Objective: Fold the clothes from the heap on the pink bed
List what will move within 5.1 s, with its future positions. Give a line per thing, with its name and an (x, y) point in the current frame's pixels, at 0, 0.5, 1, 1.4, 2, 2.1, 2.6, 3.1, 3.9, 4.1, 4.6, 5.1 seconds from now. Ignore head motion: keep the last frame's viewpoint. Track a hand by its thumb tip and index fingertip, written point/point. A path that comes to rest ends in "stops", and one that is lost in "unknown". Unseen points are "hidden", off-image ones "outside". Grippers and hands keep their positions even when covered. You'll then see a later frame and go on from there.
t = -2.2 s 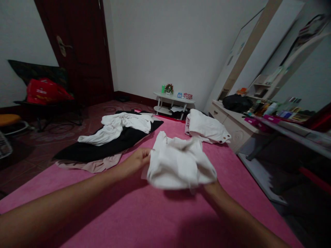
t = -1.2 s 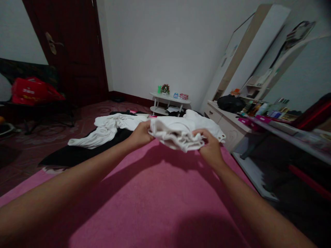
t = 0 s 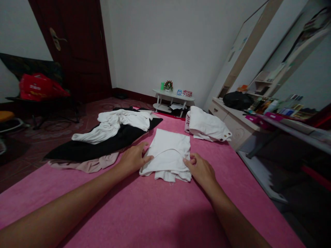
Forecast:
folded white top: (169, 155) (171, 154) (171, 158) (172, 158) (168, 158) (168, 158) (171, 158) (164, 143) (205, 110) (208, 102) (206, 113) (204, 114)
left hand: (152, 156)/(149, 145) (162, 171)/(167, 165) (174, 149)/(175, 142) (172, 159)/(173, 145) (153, 151)/(151, 154) (152, 148)/(149, 150) (154, 160)/(152, 152) (183, 179)/(189, 168) (189, 195)/(195, 198) (192, 189)/(190, 191) (188, 186)/(189, 187) (190, 184)/(189, 186)
right hand: (185, 160)/(189, 158) (191, 174)/(190, 171) (191, 185)/(188, 188) (182, 182)/(186, 187) (189, 158)/(189, 164) (189, 158)/(189, 161) (179, 159)/(189, 146) (158, 150)/(170, 139) (214, 114)/(212, 105) (217, 111)/(213, 100) (213, 98)/(213, 98) unknown

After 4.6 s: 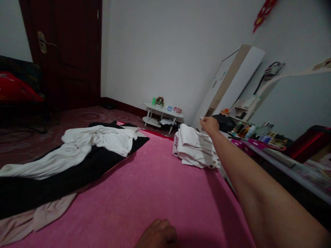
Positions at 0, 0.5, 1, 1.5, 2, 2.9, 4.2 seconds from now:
folded white top: (194, 137) (192, 138) (189, 138) (192, 139) (199, 146) stops
white tank top: (84, 143) (84, 143) (84, 143) (84, 143) (84, 143) (88, 145) (140, 199)
left hand: (171, 247)/outside (174, 243)/(173, 247) (170, 234)/(177, 239) (167, 236)/(177, 241) (165, 237)/(178, 241) (98, 149)/(100, 139) outside

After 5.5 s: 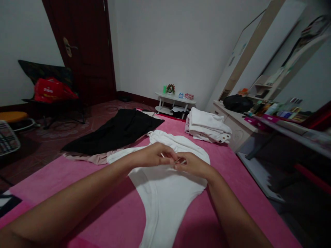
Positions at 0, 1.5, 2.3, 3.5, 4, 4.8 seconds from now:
white tank top: (168, 179) (181, 149) (179, 150) (172, 187) (172, 185) (174, 190)
left hand: (170, 164)/(175, 164) (142, 116)/(147, 121) (150, 145)/(146, 148) unknown

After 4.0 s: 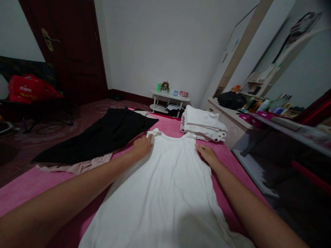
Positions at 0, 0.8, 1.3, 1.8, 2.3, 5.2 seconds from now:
white tank top: (168, 189) (171, 195) (168, 194) (168, 195) (167, 196) (183, 149)
left hand: (152, 144)/(152, 136) (162, 149)/(162, 144) (165, 154)/(164, 146) (165, 153)/(164, 146) (165, 153)/(164, 146) (86, 142)/(94, 150)
right hand: (196, 147)/(196, 151) (201, 154)/(205, 154) (207, 157)/(206, 159) (207, 156)/(207, 159) (208, 156)/(207, 159) (294, 163)/(310, 176)

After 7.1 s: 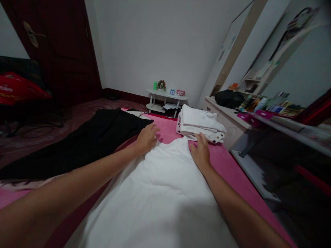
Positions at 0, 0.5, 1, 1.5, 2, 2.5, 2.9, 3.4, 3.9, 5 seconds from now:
white tank top: (160, 193) (161, 193) (161, 200) outside outside (147, 230) (176, 223) (176, 202) (178, 182) (178, 203)
left hand: (158, 139)/(160, 132) (154, 141)/(150, 132) (153, 139)/(154, 127) (130, 165)/(135, 152) (109, 195)/(111, 175) outside outside (148, 148)/(150, 144) (151, 133)/(153, 131) (172, 176)/(176, 172)
right hand: (192, 145)/(192, 136) (184, 146)/(187, 139) (190, 144)/(193, 135) (202, 173)/(199, 162) (140, 155)/(137, 156) (123, 156)/(126, 155) (161, 160)/(164, 158) (158, 189)/(157, 177) (158, 223)/(150, 210) outside

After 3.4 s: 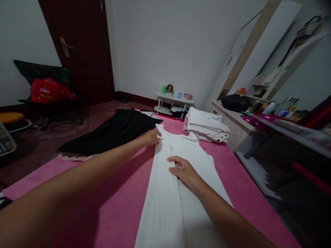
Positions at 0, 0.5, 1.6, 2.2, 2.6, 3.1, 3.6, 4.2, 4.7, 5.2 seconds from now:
white tank top: (182, 185) (184, 173) (184, 185) (175, 181) (174, 179) (172, 180) (171, 189) (174, 184) (172, 182) (169, 154)
left hand: (160, 140)/(161, 137) (161, 130)/(164, 128) (179, 163)/(183, 160) (182, 172)/(194, 171) (185, 174)/(189, 168) (177, 166)/(184, 163) (182, 162)/(182, 158) (161, 165)/(171, 167) (156, 193)/(169, 198) (161, 149)/(157, 154)
right hand: (170, 169)/(168, 161) (169, 191)/(163, 182) (232, 220)/(234, 219) (199, 149)/(201, 149) (191, 135)/(190, 138) (179, 142)/(177, 142) (197, 225)/(195, 216) (210, 206)/(195, 202) (193, 214)/(185, 213) (182, 151)/(184, 155)

